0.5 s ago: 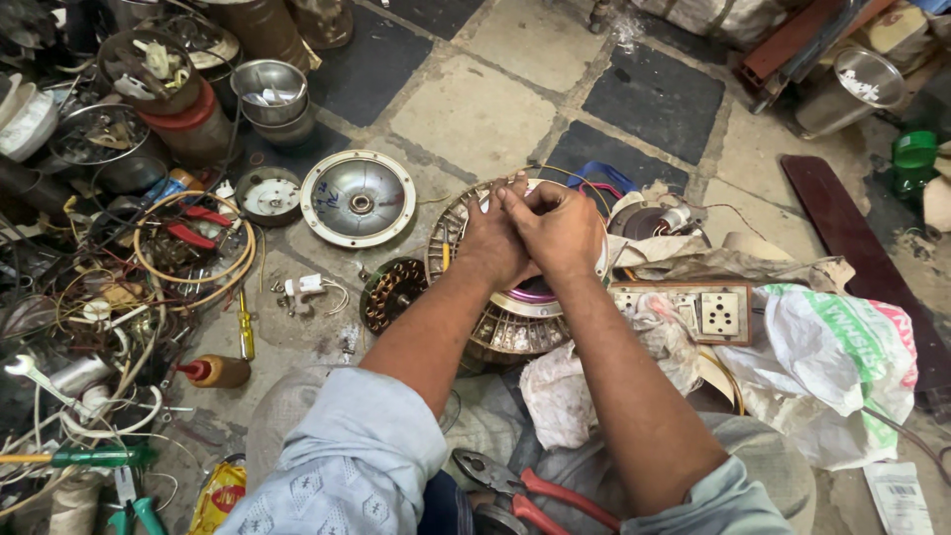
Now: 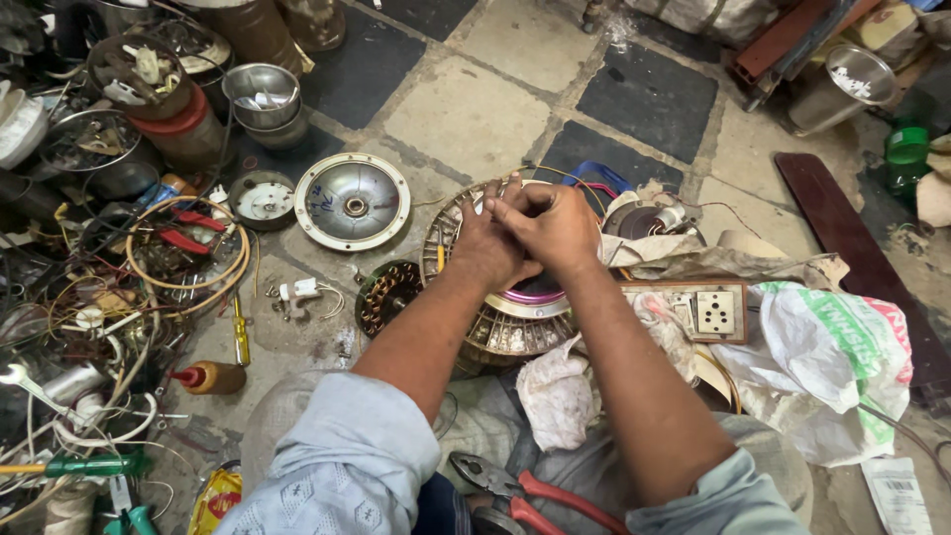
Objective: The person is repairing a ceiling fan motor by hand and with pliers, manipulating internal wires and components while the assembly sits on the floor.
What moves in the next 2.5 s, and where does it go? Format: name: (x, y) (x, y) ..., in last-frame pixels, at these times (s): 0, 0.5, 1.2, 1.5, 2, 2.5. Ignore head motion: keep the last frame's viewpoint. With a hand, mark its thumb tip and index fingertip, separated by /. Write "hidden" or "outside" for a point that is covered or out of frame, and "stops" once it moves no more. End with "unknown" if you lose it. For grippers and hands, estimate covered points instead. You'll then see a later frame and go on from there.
left hand: (538, 269)/(538, 197) (535, 265)/(538, 208) (519, 266)/(528, 212) (518, 263)/(528, 215) (523, 254)/(527, 223) (530, 261)/(535, 219)
right hand: (492, 210)/(514, 218) (563, 239)/(596, 211) (563, 207)/(549, 207) (554, 208)/(543, 210) (548, 202)/(539, 204) (540, 207)/(535, 202)

